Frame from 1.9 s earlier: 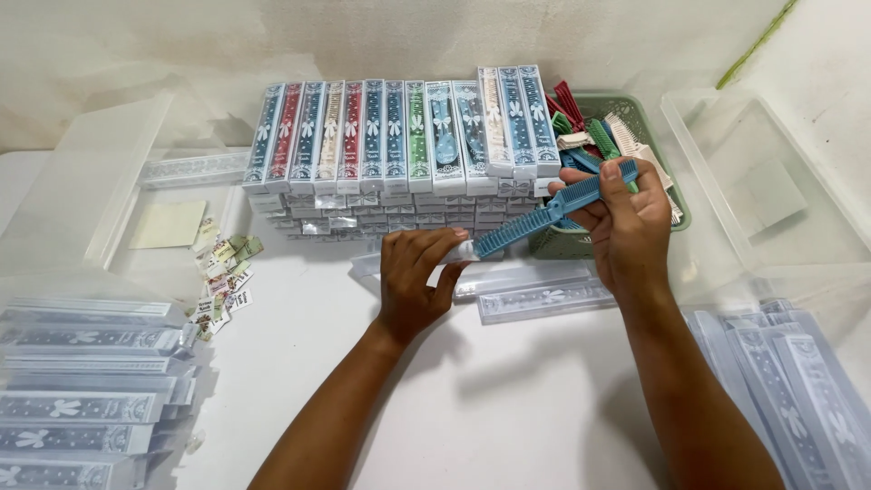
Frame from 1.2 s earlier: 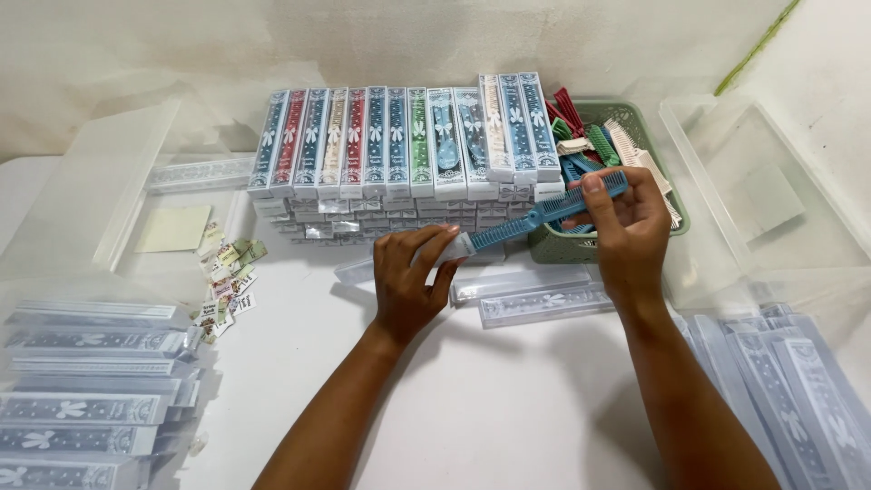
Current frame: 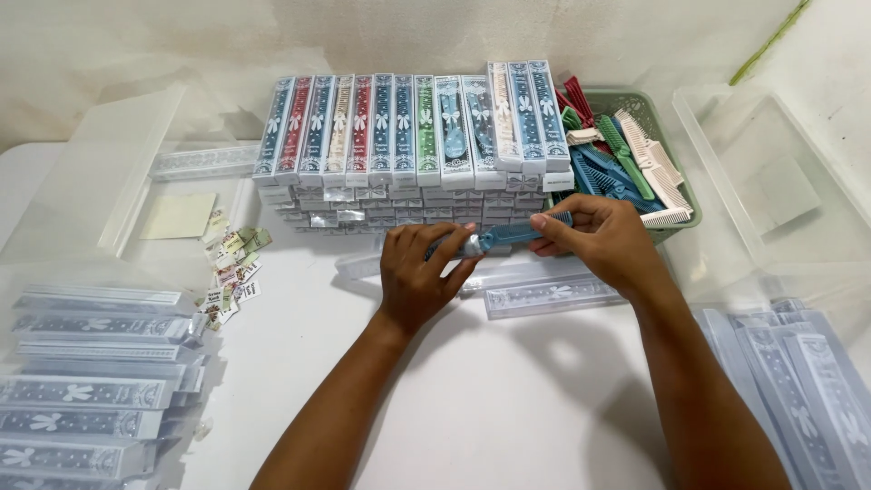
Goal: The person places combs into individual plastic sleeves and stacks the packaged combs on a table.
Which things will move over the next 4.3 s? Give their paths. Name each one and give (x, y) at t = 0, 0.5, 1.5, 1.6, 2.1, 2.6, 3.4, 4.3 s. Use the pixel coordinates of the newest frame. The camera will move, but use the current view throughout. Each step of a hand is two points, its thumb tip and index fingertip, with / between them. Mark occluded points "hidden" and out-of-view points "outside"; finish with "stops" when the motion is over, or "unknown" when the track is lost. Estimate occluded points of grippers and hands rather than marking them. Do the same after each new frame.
blue folding comb: (495, 235) (474, 251) (443, 256) stops
clear plastic sleeve with bow print: (410, 257) (417, 255) (432, 256) (429, 254) (428, 253) (427, 254) (426, 256) (436, 251)
left hand: (478, 251)/(469, 226) (487, 266)/(473, 241) (484, 259)/(476, 222) (480, 256)/(470, 219) (471, 248)/(467, 217) (470, 247)/(468, 216) (464, 246)/(467, 218) (484, 260)/(469, 223)
right hand: (540, 222)/(539, 224) (516, 258)/(515, 249) (512, 238)/(517, 237) (511, 241)/(516, 238) (515, 233)/(508, 231) (515, 231)/(510, 230) (520, 229)/(513, 219) (505, 255)/(499, 229)

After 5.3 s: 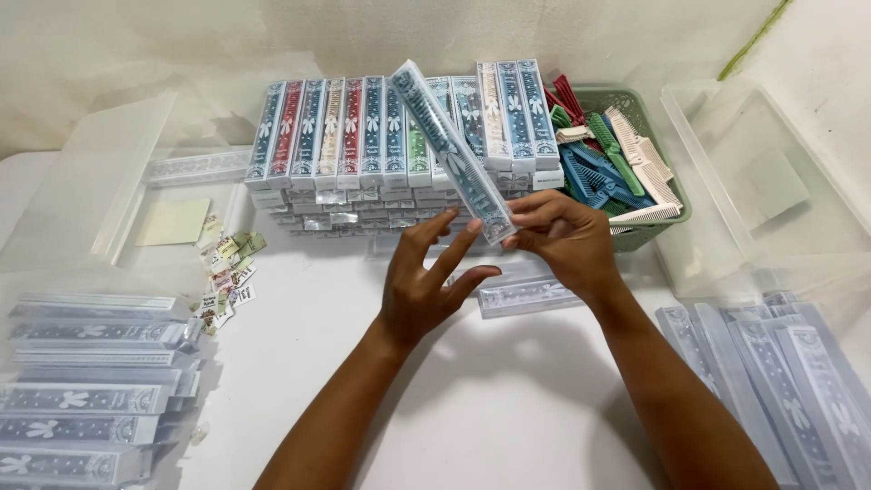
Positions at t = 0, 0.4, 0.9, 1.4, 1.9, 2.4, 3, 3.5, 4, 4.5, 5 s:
blue folding comb: (455, 157) (465, 158) (472, 104) (476, 108) (468, 113) stops
clear plastic sleeve with bow print: (452, 152) (465, 153) (472, 101) (476, 108) (468, 113) stops
clear plastic sleeve with bow print: (514, 271) (514, 271) (514, 271) (514, 271) (523, 265) (499, 256) (496, 218) (495, 216) (485, 206) (473, 225) (462, 231)
left hand: (497, 277)/(478, 226) (485, 249)/(476, 215) (482, 171)/(472, 147) (479, 166)/(480, 151) (492, 269)/(499, 254) (448, 276)/(449, 251) (432, 256)/(431, 231) (452, 257)/(418, 229) (433, 233)/(405, 202) (433, 233)/(415, 223) (434, 232)/(422, 223)
right hand: (511, 237)/(516, 224) (498, 239)/(501, 232) (569, 171)/(570, 150) (549, 166)/(552, 135) (583, 167)/(582, 154) (596, 172)/(593, 163) (573, 203)/(584, 176) (576, 197)/(575, 179) (562, 210)/(562, 183) (541, 223)/(541, 195) (522, 239)/(529, 220)

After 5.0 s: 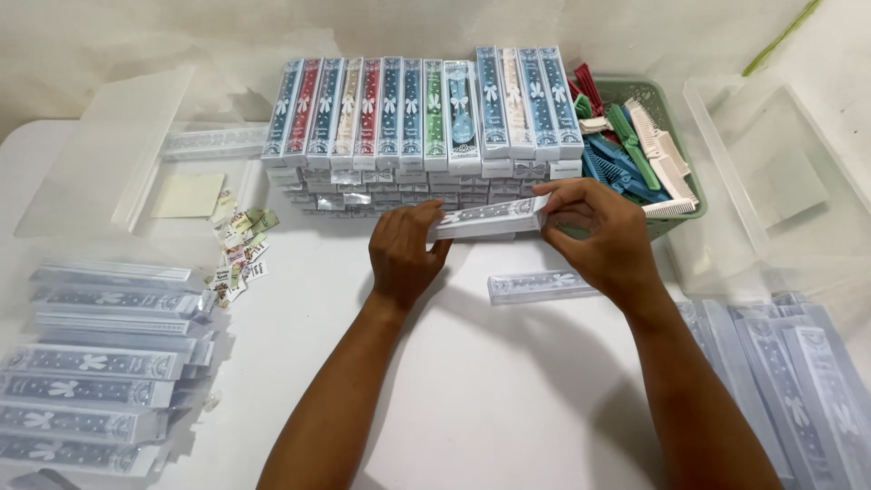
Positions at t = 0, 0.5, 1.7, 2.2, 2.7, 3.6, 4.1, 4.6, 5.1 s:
blue folding comb: hidden hidden (637, 157) (705, 126) (668, 159) (695, 162) (617, 220) stops
left hand: (449, 220)/(437, 210) (461, 233)/(451, 196) (461, 229)/(446, 200) (462, 229)/(449, 200) (467, 233)/(450, 205) (465, 232)/(448, 204) (461, 227)/(451, 200) (457, 221)/(454, 199) (464, 232)/(460, 211)
right hand: (538, 229)/(547, 211) (543, 229)/(549, 212) (651, 170)/(660, 153) (743, 170)/(767, 134) (701, 169)/(720, 155) (744, 152)/(751, 144) (565, 222)/(546, 193) (569, 225)/(554, 197) (564, 229)/(568, 208)

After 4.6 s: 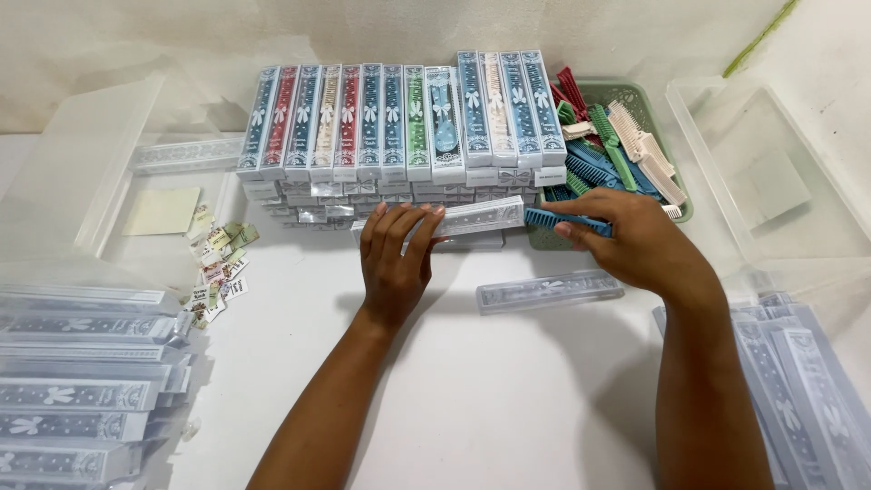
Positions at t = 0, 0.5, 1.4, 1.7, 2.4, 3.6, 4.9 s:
clear plastic sleeve with bow print: (448, 222) (453, 234) (460, 227) (458, 228) (431, 246) (419, 268) (406, 262)
blue folding comb: (607, 229) (608, 232) (602, 231) (597, 226) (566, 243) (535, 258) (552, 259)
left hand: (443, 230)/(440, 208) (451, 241)/(446, 220) (460, 240)/(454, 219) (463, 248)/(449, 213) (457, 247)/(475, 228) (483, 277)/(471, 254) (469, 261)/(461, 234)
right hand: (557, 233)/(542, 204) (553, 237)/(556, 215) (544, 245)/(546, 226) (541, 234)/(540, 220) (518, 258)/(517, 232) (487, 269)/(487, 253) (505, 267)/(496, 252)

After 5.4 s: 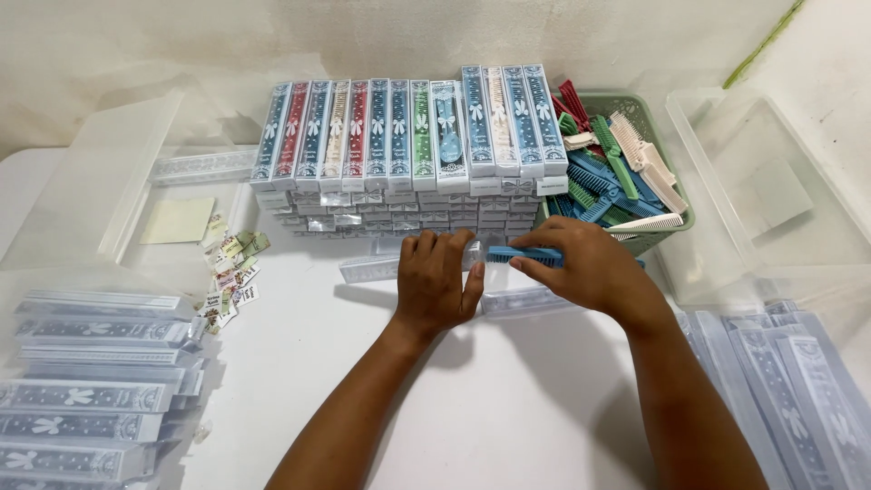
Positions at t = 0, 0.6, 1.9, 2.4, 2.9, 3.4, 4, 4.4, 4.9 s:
blue folding comb: (561, 257) (539, 285) (540, 282) (537, 283) (535, 269) (539, 269) (493, 267) (472, 267) (446, 267)
left hand: (477, 263)/(468, 236) (477, 260)/(469, 237) (461, 247)/(467, 225) (462, 246)/(464, 225) (466, 253)/(472, 231) (464, 253)/(473, 232) (494, 276)/(491, 243) (481, 276)/(491, 239) (491, 269)/(492, 236)
right hand: (514, 265)/(518, 248) (522, 254)/(510, 252) (524, 248)/(515, 251) (516, 252)/(510, 253) (498, 263)/(503, 251) (503, 271)/(499, 260) (501, 281)/(508, 256) (500, 271)/(523, 235) (505, 260)/(506, 258)

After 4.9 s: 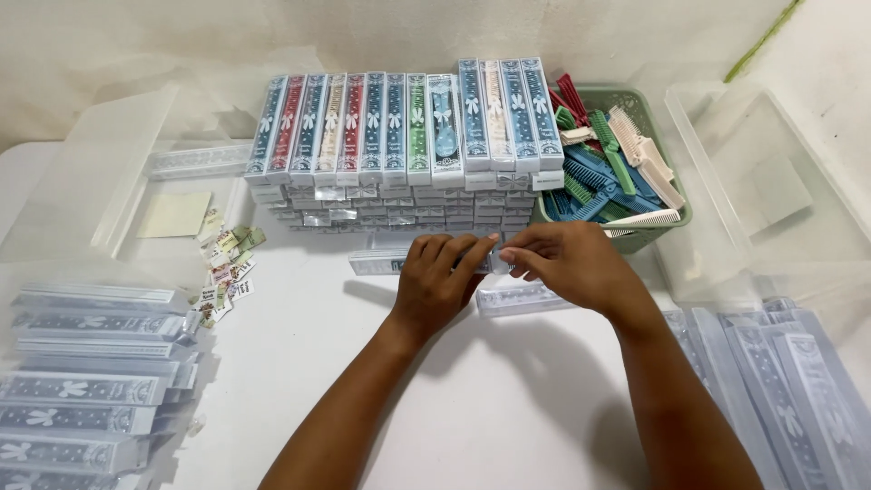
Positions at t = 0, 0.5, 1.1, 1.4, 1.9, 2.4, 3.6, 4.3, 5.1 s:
clear plastic sleeve with bow print: (427, 261) (433, 265) (425, 268) (425, 266) (424, 261) (423, 259) (433, 243) (433, 243) (441, 244)
blue folding comb: (446, 264) (440, 267) (431, 268) (430, 266) (428, 261) (428, 259) (436, 246) (437, 246) (444, 245)
left hand: (492, 267)/(493, 234) (496, 272)/(488, 239) (489, 266)/(485, 235) (489, 264)/(483, 233) (484, 259)/(479, 228) (477, 254)/(476, 224) (443, 235)/(466, 217) (455, 242)/(456, 220) (477, 252)/(460, 219)
right hand: (506, 257)/(507, 256) (514, 265)/(507, 255) (504, 245)/(501, 228) (499, 251)/(497, 225) (489, 258)/(496, 229) (484, 261)/(487, 224) (519, 260)/(495, 236) (501, 252)/(498, 227) (518, 245)/(510, 226)

